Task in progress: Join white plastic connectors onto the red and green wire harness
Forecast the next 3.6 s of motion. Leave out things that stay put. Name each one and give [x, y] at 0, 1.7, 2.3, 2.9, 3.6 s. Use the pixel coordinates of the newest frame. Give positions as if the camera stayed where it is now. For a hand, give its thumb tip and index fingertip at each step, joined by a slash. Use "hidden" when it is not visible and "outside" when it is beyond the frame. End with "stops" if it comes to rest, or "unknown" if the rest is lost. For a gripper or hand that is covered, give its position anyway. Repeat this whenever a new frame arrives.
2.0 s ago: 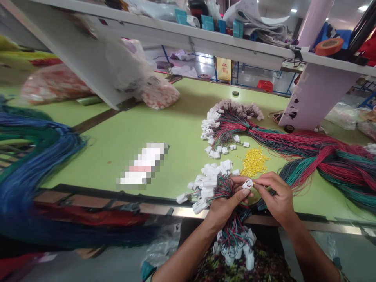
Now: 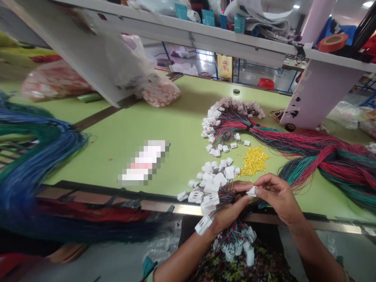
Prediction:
white plastic connector: hidden [252, 174] [245, 177] [244, 178] [246, 181]
left hand: [253, 193]/[254, 189] [252, 185]/[252, 173] [244, 181]/[244, 176] [241, 181]/[243, 176] [241, 185]/[245, 180]
right hand: [255, 190]/[255, 188] [253, 177]/[254, 179] [255, 182]/[252, 186] [252, 186]/[250, 189] [258, 182]/[254, 183]

